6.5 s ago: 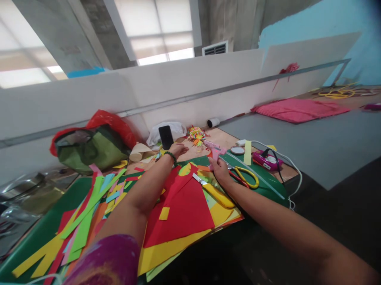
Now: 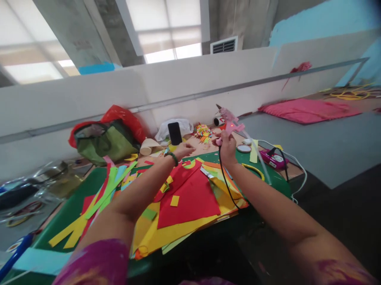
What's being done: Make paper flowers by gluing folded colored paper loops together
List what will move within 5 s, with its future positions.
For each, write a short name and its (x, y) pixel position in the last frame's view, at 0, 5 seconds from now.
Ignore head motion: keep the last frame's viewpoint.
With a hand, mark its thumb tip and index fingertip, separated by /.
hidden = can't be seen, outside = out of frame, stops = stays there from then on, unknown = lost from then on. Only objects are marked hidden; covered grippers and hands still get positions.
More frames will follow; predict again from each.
pink hot glue gun: (229, 121) (198, 150)
right hand: (222, 130)/(217, 136) (194, 152)/(193, 158)

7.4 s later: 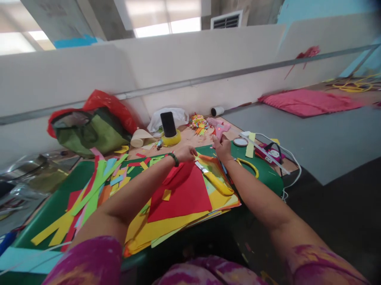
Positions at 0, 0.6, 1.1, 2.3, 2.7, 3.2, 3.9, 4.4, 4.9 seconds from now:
pink hot glue gun: (219, 127) (205, 144) (203, 144) (200, 142) (200, 143) (202, 141) (198, 140) stops
clear dried glue strand: hidden hidden hidden (161, 197) (158, 208) (162, 211) (159, 216) (157, 218) (146, 220)
left hand: (198, 157)/(198, 155) (192, 166)/(192, 167) (184, 166)/(178, 164) (161, 198)/(162, 190) (158, 208)/(160, 200) (163, 214)/(164, 205) (158, 222)/(161, 211) (157, 225)/(159, 215) (143, 224)/(148, 214)
right hand: (213, 135)/(213, 139) (204, 149)/(209, 150) (202, 150)/(210, 149) (202, 145)/(207, 152) (200, 146)/(206, 149) (202, 148)/(204, 146) (200, 146)/(206, 151) (200, 146)/(204, 146) (210, 155)/(220, 161)

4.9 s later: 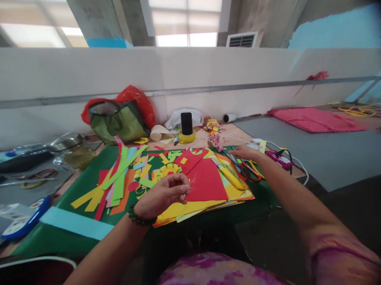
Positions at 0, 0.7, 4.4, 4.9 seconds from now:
clear dried glue strand: (189, 188) hidden (255, 235) (279, 248)
left hand: (191, 189)/(186, 186) (222, 220)/(212, 218) (253, 233)/(253, 238) (246, 227)/(257, 239)
right hand: (226, 153)/(235, 159) (213, 211)/(218, 225) unknown

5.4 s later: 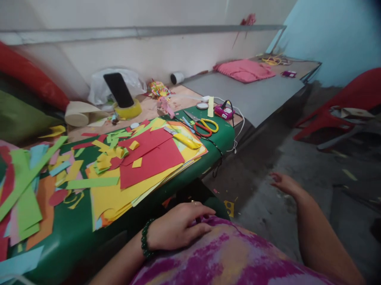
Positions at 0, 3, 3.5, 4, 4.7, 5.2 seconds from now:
left hand: (211, 226)/(218, 215) (153, 186)/(134, 164) (154, 185)/(132, 173) (157, 187)/(139, 173) (161, 190)/(142, 171) (160, 186)/(142, 170)

